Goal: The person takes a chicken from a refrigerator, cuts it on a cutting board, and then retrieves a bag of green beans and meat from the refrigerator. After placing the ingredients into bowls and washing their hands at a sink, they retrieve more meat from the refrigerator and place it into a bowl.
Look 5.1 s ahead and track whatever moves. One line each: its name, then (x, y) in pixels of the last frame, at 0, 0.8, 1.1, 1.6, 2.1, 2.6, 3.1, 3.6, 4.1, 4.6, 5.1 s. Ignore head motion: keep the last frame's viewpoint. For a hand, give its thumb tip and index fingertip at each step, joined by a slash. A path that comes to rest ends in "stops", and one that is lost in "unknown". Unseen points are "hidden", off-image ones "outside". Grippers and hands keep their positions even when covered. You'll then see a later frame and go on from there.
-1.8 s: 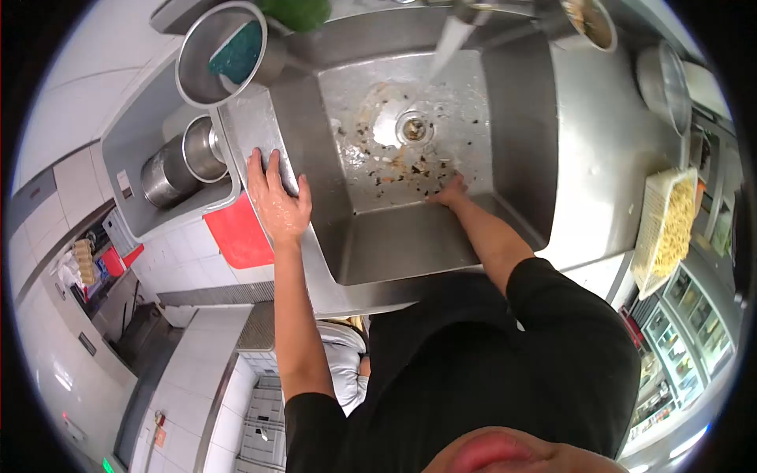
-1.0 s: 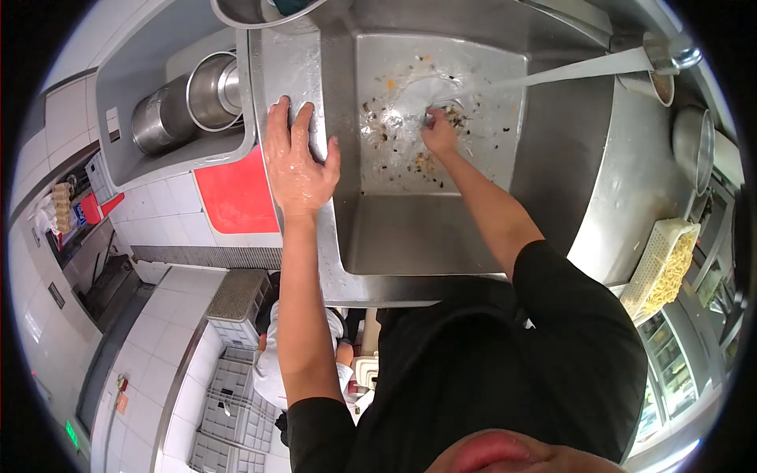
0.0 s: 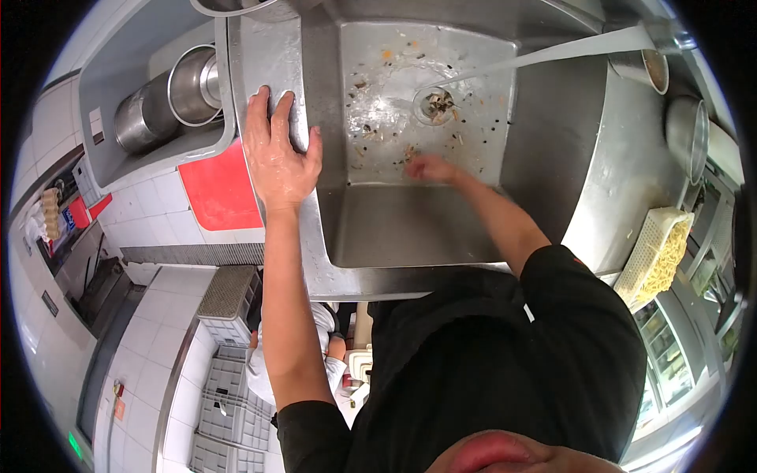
round metal sink strainer: (436, 105) (436, 105) (436, 105) (432, 106) (433, 105) (642, 106) (687, 98) (437, 108) (432, 104) stops
right hand: (418, 172)/(404, 163) (449, 106)/(450, 90) (445, 101)/(441, 92) (444, 103)/(448, 87) (444, 110)/(445, 96) (639, 124)/(642, 117) (675, 97)/(683, 103) (453, 114)/(454, 112) (439, 36)/(434, 31) (497, 340)/(485, 320) (545, 6)/outside

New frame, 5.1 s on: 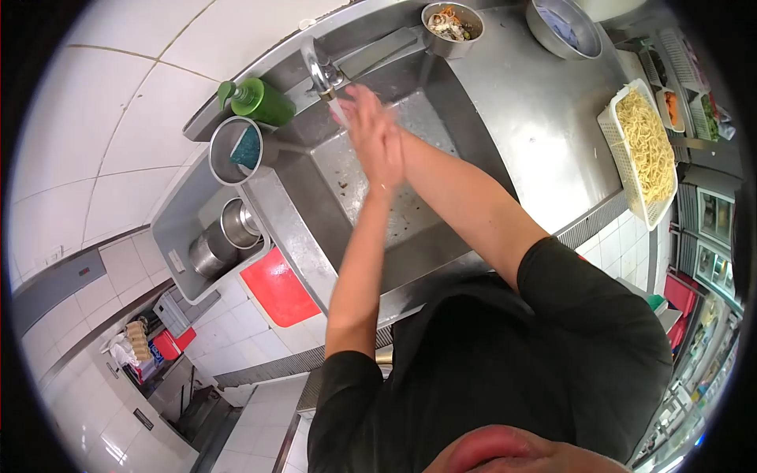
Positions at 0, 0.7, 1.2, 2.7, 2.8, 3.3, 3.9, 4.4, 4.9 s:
chrome faucet handle: (318, 89) (318, 89) (302, 88) hidden hidden hidden hidden hidden hidden
left hand: (397, 125)/(390, 105) (329, 107)/(335, 105) (311, 86)/(315, 91) (681, 257)/(680, 257) (685, 256)/(685, 256) (664, 217)/(662, 213) (690, 195)/(688, 196) (706, 242)/(706, 242) (719, 259)/(719, 258)
right hand: (357, 86)/(340, 89) (470, 202)/(458, 191) (554, 358)/(554, 357) (564, 363)/(556, 365) (577, 353)/(571, 354) (677, 284)/(677, 285) (687, 297)/(684, 299) (694, 304)/(692, 305) (701, 320)/(699, 320)

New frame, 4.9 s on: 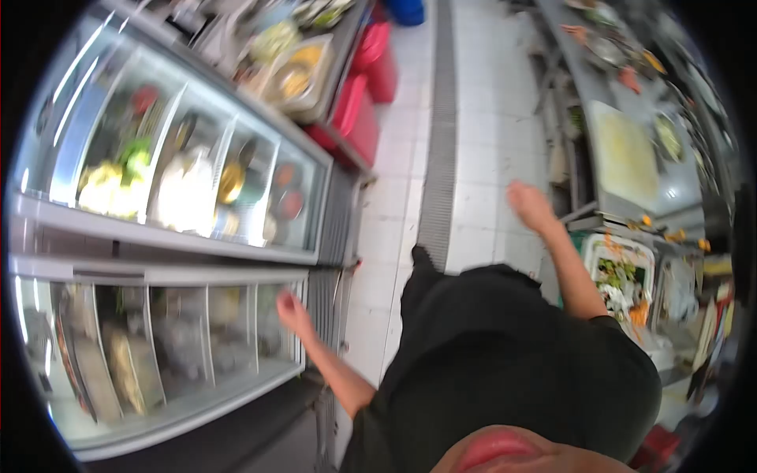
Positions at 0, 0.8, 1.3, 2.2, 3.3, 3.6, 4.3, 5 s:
glass refrigerator door: (183, 160) (178, 160) (222, 105) (265, 296) (327, 306) stops
left hand: (294, 295)/(289, 292) (204, 50)/(196, 53) (244, 35)/(227, 38) (303, 292)/(309, 345) (384, 198)/(383, 207) (386, 198)/(385, 206) (375, 201)/(375, 208) (320, 222)/(318, 215)
right hand: (509, 193)/(511, 194) (458, 94)/(458, 90) (366, 60)/(363, 59) (340, 142)/(330, 146) (279, 180)/(279, 177) (280, 179)/(281, 176) (259, 171)/(260, 175) (299, 202)/(295, 206)

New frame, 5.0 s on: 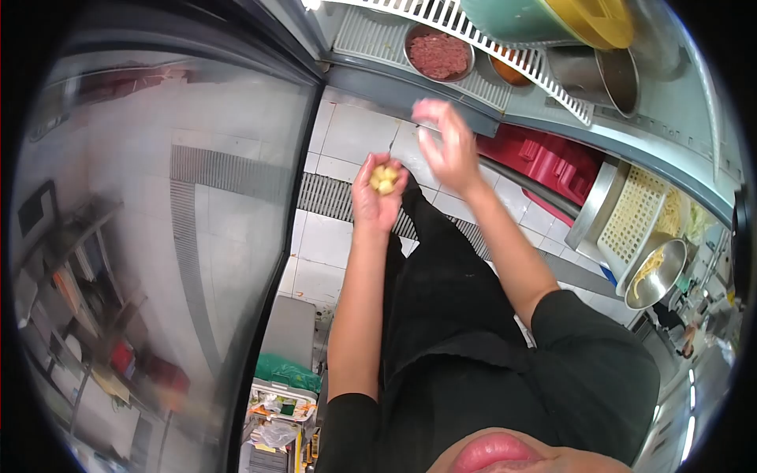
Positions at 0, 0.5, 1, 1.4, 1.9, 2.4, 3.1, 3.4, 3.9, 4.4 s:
glass refrigerator door: (166, 231) (166, 231) (166, 231) (166, 231) (166, 231) (84, 243) (456, 232) hidden hidden hidden
handful of peeled garlic cloves: (384, 179) (348, 284) (343, 295) (342, 340) (308, 367) (380, 350) (472, 319) (551, 351) (564, 337) hidden
handful of minced meat: hidden hidden (443, 55) (440, 56) (472, 67) (559, 338) outside outside (530, 468) (544, 457)
left hand: (366, 157)/(383, 156) (342, 261)/(353, 267) (339, 274)/(350, 281) (332, 324)/(342, 328) (291, 356)/(298, 353) (267, 343)/(276, 332) (489, 315)/(485, 313) (558, 351)/(556, 349) (569, 338)/(566, 335) (588, 383)/(587, 381)
right hand: (426, 134)/(420, 117) (462, 76)/(446, 61) (446, 73)/(432, 63) (433, 79)/(431, 63) (474, 25)/(452, 22) (583, 332)/(562, 328) outside outside outside/(526, 470) (541, 464)/(541, 459)

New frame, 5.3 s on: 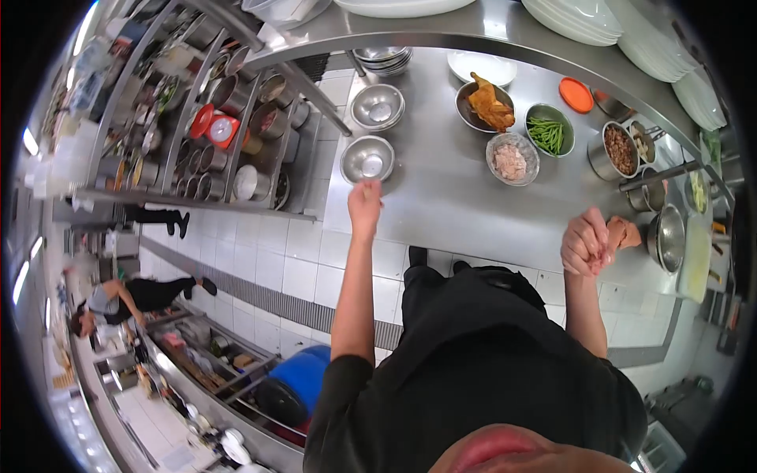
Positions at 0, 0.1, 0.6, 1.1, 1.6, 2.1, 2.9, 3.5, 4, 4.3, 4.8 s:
handful of minced meat: (589, 246) (582, 256) (548, 289) (555, 285) (550, 269) (538, 252) (527, 230) (389, 101) (377, 111) stops
small steel bowl: (381, 54) (381, 54) (384, 69) (424, 142) (419, 192) (412, 193) (425, 193) (429, 182) stops
left hand: (377, 181)/(379, 186) (368, 138)/(365, 142) (366, 93)/(361, 88) (400, 163)/(401, 163) (399, 193)/(392, 197) (420, 197)/(418, 192) (431, 197)/(431, 197) (443, 204)/(436, 197) (397, 194)/(398, 191) (356, 183)/(354, 184) (357, 127)/(350, 116)
right hand: (610, 262)/(603, 239) (600, 270)/(597, 249) (564, 299)/(565, 282) (573, 282)/(571, 276) (562, 260)/(562, 252) (548, 238)/(550, 231) (534, 211)/(537, 208) (385, 85)/(381, 88) (395, 99)/(398, 89) (395, 93)/(396, 86) (398, 92)/(401, 81)

